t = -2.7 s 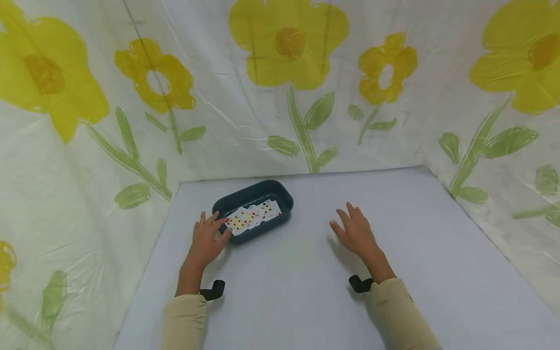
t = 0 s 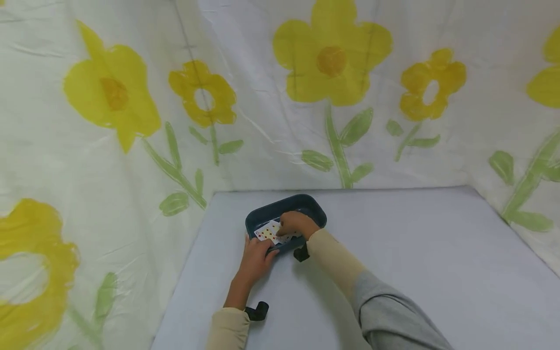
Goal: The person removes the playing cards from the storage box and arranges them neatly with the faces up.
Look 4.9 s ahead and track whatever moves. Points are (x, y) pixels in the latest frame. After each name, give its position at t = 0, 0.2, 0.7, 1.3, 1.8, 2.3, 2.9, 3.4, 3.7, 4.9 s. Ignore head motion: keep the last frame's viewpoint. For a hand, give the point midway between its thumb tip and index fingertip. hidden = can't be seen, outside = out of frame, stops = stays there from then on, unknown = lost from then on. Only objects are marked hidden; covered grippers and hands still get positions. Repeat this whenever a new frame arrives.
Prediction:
red diamonds playing card: (269, 232) (268, 232) (267, 231) (273, 228) (282, 217) (308, 202) (345, 214) (348, 222) stops
right hand: (278, 234) (273, 229) (271, 229) (279, 223) (286, 216) (312, 203) (348, 215) (349, 221) (350, 222) (346, 220)

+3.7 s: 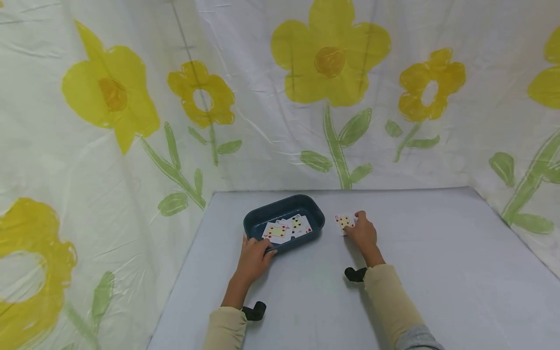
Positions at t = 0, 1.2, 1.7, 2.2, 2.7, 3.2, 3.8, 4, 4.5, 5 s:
red hearts playing card: (277, 232) (277, 232) (277, 232) (277, 232) (277, 232) (275, 229) (276, 228) (279, 225) (287, 215) (309, 207)
right hand: (349, 222) (344, 220) (316, 195) (294, 205) (282, 218) (276, 225) (278, 226) (279, 224) (286, 210) (312, 204)

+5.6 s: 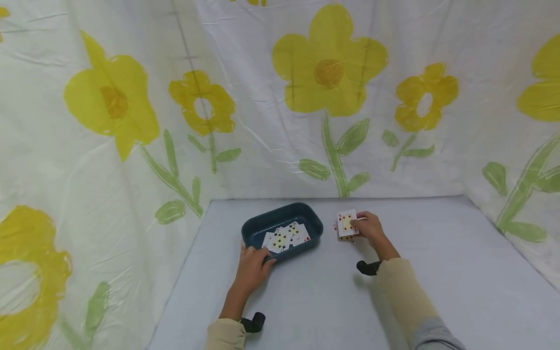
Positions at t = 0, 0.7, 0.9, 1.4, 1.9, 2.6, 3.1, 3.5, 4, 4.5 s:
red hearts playing card: (347, 223) (366, 230) stops
right hand: (350, 220) (371, 229) (371, 229) (372, 231) (374, 230) (375, 231) (370, 223) (353, 209) (317, 206) (295, 213)

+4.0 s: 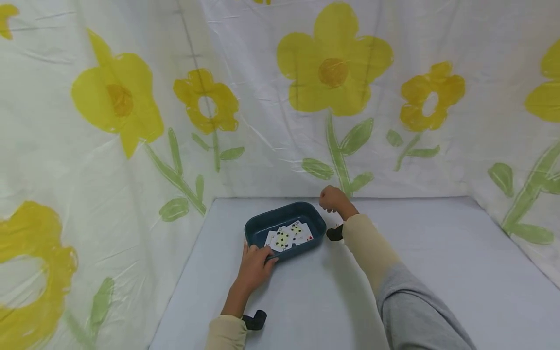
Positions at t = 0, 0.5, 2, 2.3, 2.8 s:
black clubs playing card: (283, 239) (283, 239) (284, 236) (286, 234) (291, 221)
right hand: (320, 205) (298, 212) (291, 233) (292, 232) (298, 223)

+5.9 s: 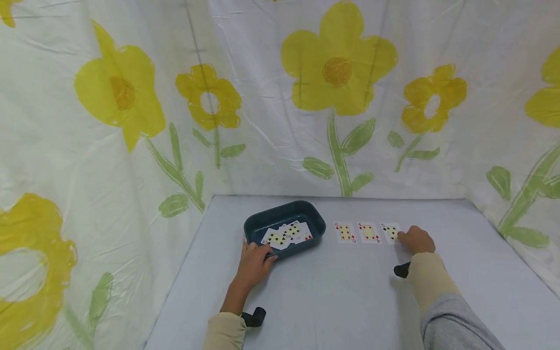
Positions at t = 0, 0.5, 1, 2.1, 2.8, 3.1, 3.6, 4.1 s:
black spades playing card: (275, 239) (275, 239) (275, 239) (275, 239) (275, 239) (275, 238) (275, 236) (280, 221)
right hand: (404, 239) (402, 236) (376, 215) (293, 214) (279, 228) (278, 235) (280, 234) (283, 223)

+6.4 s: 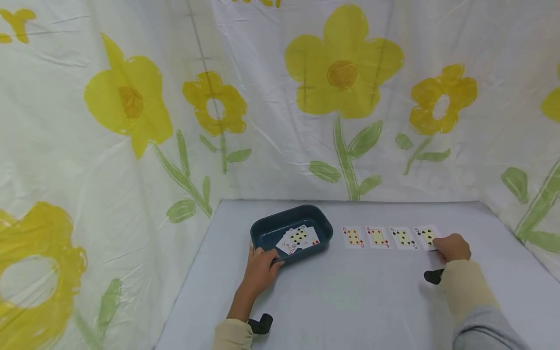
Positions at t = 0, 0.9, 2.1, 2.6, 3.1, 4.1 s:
right hand: (439, 248) (441, 249) (366, 200) (321, 203) (297, 224) (297, 235)

